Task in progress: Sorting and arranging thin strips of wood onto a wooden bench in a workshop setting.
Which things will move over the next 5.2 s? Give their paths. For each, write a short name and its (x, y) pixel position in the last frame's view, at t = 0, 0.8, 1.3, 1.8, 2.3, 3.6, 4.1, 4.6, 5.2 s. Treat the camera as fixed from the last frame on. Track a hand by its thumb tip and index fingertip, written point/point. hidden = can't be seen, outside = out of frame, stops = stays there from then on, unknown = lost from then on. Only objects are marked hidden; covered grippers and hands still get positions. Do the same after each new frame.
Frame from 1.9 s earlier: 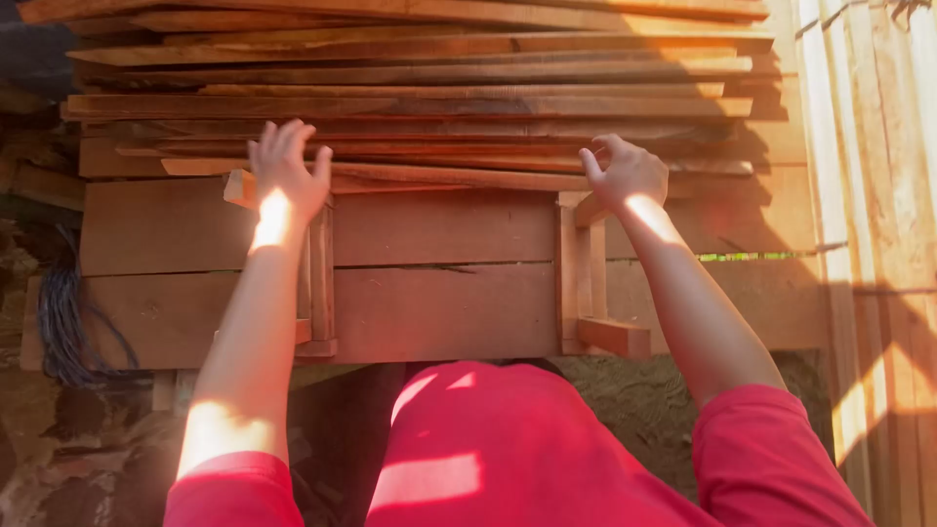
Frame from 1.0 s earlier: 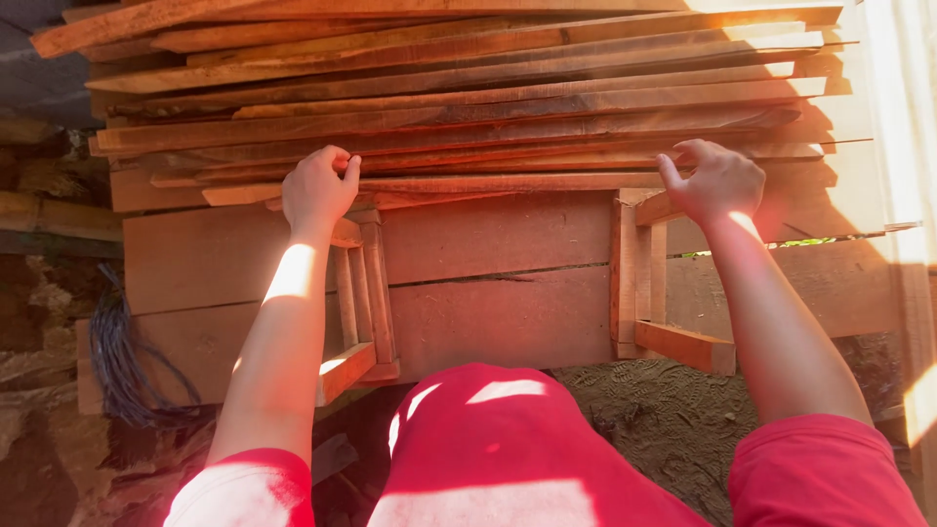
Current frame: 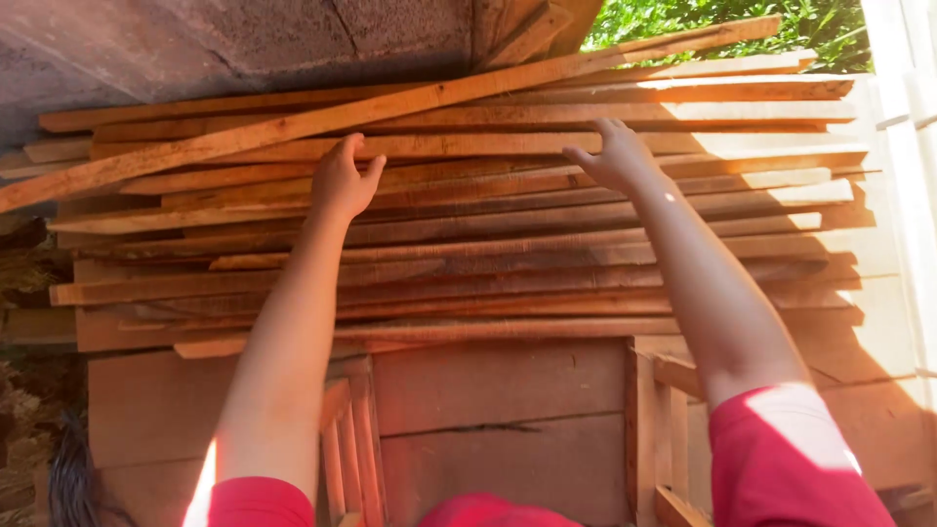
long orange-brown wood strip with square ends: (483, 145) hidden hidden (474, 223) (485, 251) stops
brown rough-sawn wood strip: hidden hidden hidden hidden hidden hidden hidden (487, 172) (497, 221)
long pale curved wood strip: hidden hidden hidden (459, 85) (459, 85) (462, 109) (466, 174) (473, 196) (480, 237)
long golden wood strip with knots: (403, 102) (449, 117) (450, 137) (454, 243) (454, 306) stops
left hand: (380, 157)/(360, 140) (407, 128)/(385, 107) (404, 159)/(386, 103) (425, 259)/(409, 201) (409, 89)/(377, 59) (420, 75)/(380, 91) (421, 152)/(389, 142) (406, 168)/(377, 171) (412, 256)/(378, 229)
right hand: (569, 151)/(591, 125) (498, 139)/(510, 64) (508, 152)/(517, 101) (518, 245)/(518, 191) (533, 63)/(572, 37) (527, 69)/(562, 90) (510, 152)/(555, 141) (524, 161)/(555, 152) (541, 246)/(564, 206)

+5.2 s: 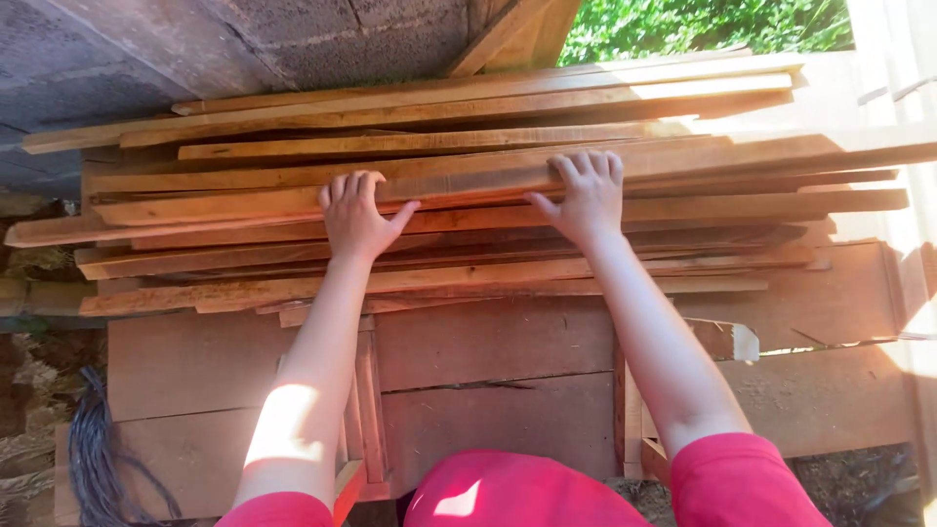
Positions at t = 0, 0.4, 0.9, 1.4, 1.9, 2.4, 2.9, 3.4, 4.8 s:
long orange-brown wood strip with square ends: (498, 218) (498, 218) (468, 240) (468, 253) (468, 281) (477, 286) (477, 365) (486, 349) (477, 385)
brown rough-sawn wood strip: (490, 174) (476, 197) (476, 197) (476, 197) (476, 197) (476, 197) (476, 197) (476, 197) hidden
left hand: (413, 210)/(383, 183) (415, 289)/(380, 257) (402, 277)/(376, 243) (396, 286)/(378, 256) (394, 307)/(386, 286) (380, 337)/(361, 306) (395, 411)/(370, 419) (421, 378)/(408, 363) (424, 403)/(415, 382)
right hand: (531, 200)/(550, 160) (525, 290)/(544, 258) (532, 262)/(550, 227) (533, 274)/(546, 242) (544, 300)/(552, 273) (575, 317)/(594, 277) (572, 394)/(593, 362) (564, 369)/(575, 347) (504, 407)/(517, 384)

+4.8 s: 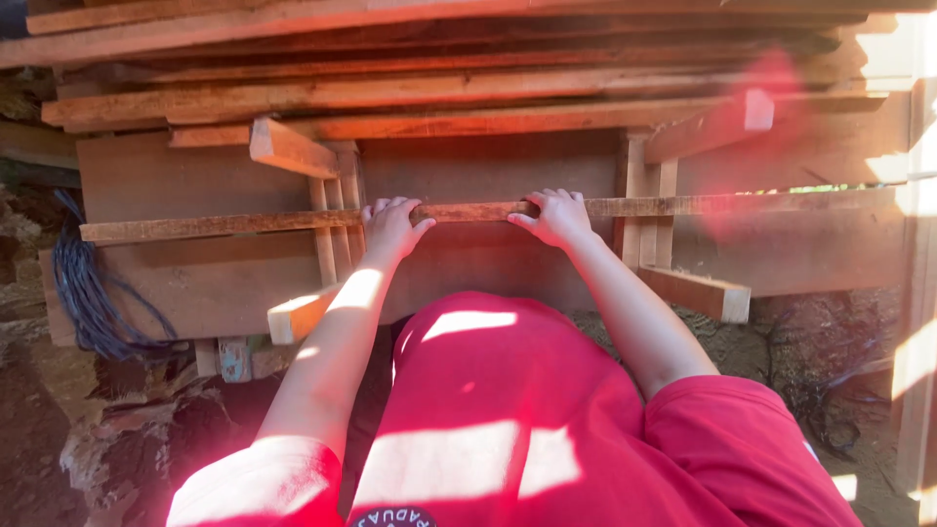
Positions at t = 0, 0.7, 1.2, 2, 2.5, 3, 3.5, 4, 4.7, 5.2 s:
long orange-brown wood strip with square ends: (483, 212) (480, 263) (482, 256) (483, 258) (476, 259) (476, 259) (482, 273) stops
orange wood strip with a pointed end: (520, 119) (520, 119) (520, 119) (520, 119) (520, 119) (520, 119) (520, 119) (514, 132) (491, 71) (498, 177)
left hand: (430, 222)/(420, 204) (427, 271)/(413, 254) (420, 271)/(411, 257) (425, 265)/(420, 252) (430, 267)/(417, 252) (429, 268)/(417, 254) (416, 233)/(407, 228) (410, 155)/(394, 118) (358, 83)/(361, 44) (362, 212)/(349, 192)
right hand: (512, 219)/(526, 203) (506, 270)/(518, 250) (517, 267)/(527, 250) (505, 270)/(521, 247) (510, 263)/(519, 246) (511, 263)/(520, 248) (518, 211)/(529, 198) (561, 140)/(570, 89) (616, 76)/(615, 48) (583, 200)/(601, 158)

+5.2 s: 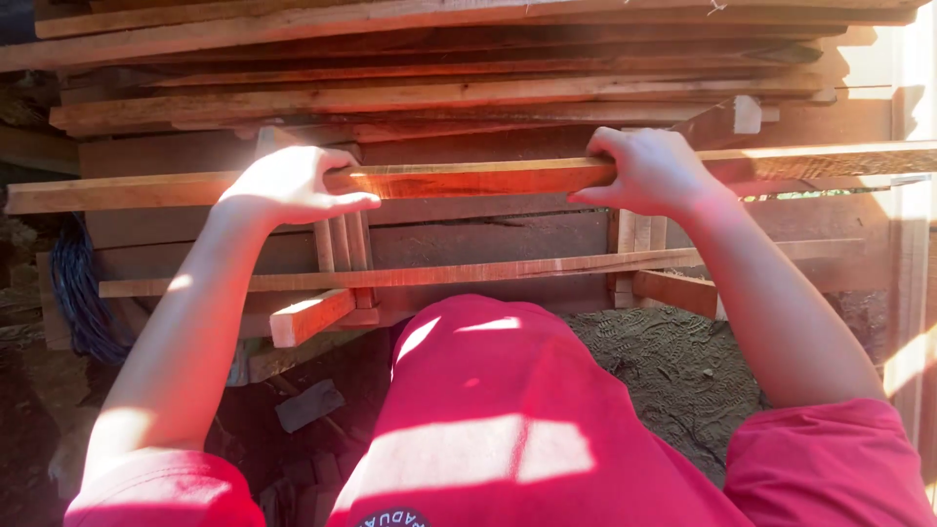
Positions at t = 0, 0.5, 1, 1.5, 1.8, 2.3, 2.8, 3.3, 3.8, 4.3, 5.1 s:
orange wood strip with a pointed end: (498, 177) (498, 177) (505, 188) (502, 189) (506, 237) (499, 251) (496, 233) (505, 250) (505, 250) (499, 255) (499, 268)
left hand: (367, 206)/(354, 188) (397, 194)/(402, 170) (411, 206)/(412, 183) (467, 255)/(439, 177) (461, 288)/(440, 230) (453, 276)/(435, 243) (457, 281)/(432, 217) (456, 282)/(432, 241) (456, 280)/(437, 243) (455, 279)/(432, 248) (439, 288)/(441, 264)
right hand: (580, 198)/(597, 158) (557, 183)/(562, 168) (542, 185)/(548, 178) (492, 198)/(499, 181) (493, 241)/(496, 229) (490, 255)/(500, 242) (496, 246)/(505, 226) (489, 249)/(497, 243) (481, 267)/(500, 251) (488, 268)/(500, 251) (500, 282)/(495, 260)

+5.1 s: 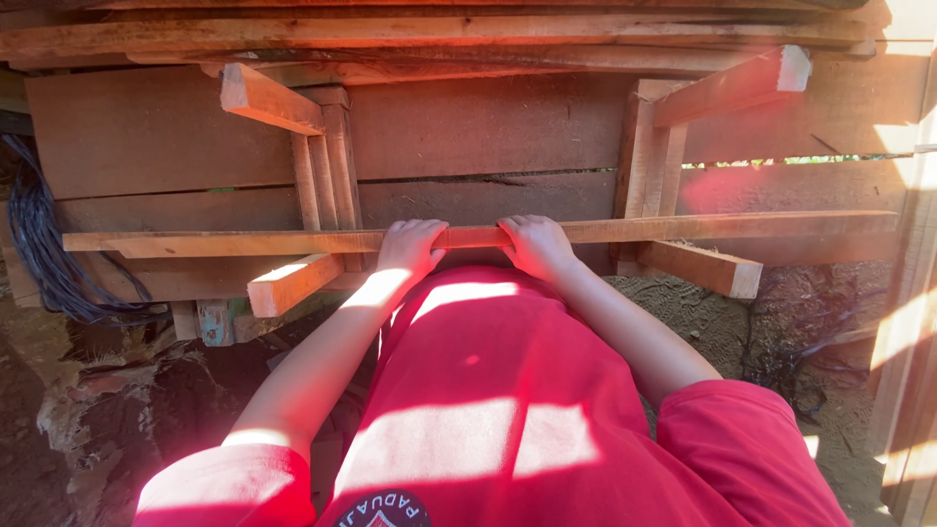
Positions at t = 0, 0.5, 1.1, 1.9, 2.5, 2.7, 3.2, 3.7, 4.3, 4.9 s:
brown rough-sawn wood strip: hidden hidden hidden hidden hidden hidden outside (501, 55) (492, 140) (482, 140)
long pale curved wood strip: hidden hidden hidden hidden outside outside (473, 26) stops
left hand: (442, 254)/(445, 228) (449, 253)/(441, 239) (438, 257)/(442, 230) (451, 188)/(444, 188) outside outside outside (360, 74)/(301, 95) (389, 164)/(395, 133) (471, 204)/(442, 128)
right hand: (506, 249)/(501, 226) (502, 251)/(509, 238) (502, 255)/(502, 232) (503, 178)/(509, 168) outside outside outside (635, 63)/(639, 78) (584, 157)/(585, 126) (492, 143)/(493, 134)

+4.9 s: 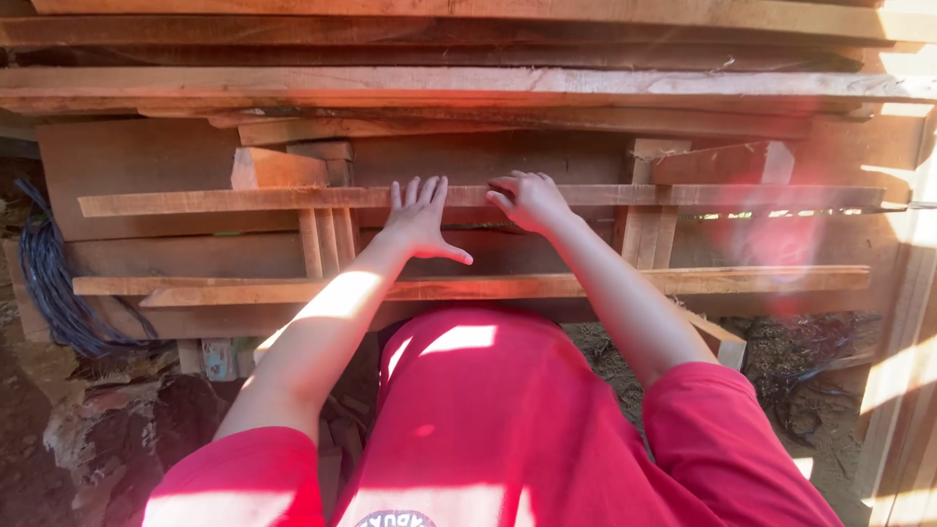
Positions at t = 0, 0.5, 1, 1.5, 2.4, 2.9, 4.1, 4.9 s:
brown rough-sawn wood strip: (480, 196) (486, 279) (485, 282) (497, 261) (497, 282) stops
long pale curved wood strip: (468, 85) (468, 85) (468, 85) (468, 85) (468, 85) (468, 85) (499, 143) (500, 198)
left hand: (469, 261)/(441, 180) (458, 289)/(445, 250) (458, 295)/(444, 249) (463, 297)/(437, 235) (459, 292)/(443, 260) (444, 239)/(434, 218) (383, 165)/(375, 130) (426, 216)/(429, 190)
right hand: (491, 195)/(493, 183) (491, 266)/(492, 251) (486, 275)/(499, 260) (480, 252)/(499, 233) (481, 275)/(505, 270) (517, 204)/(526, 195) (602, 153)/(656, 141) (552, 212)/(567, 192)

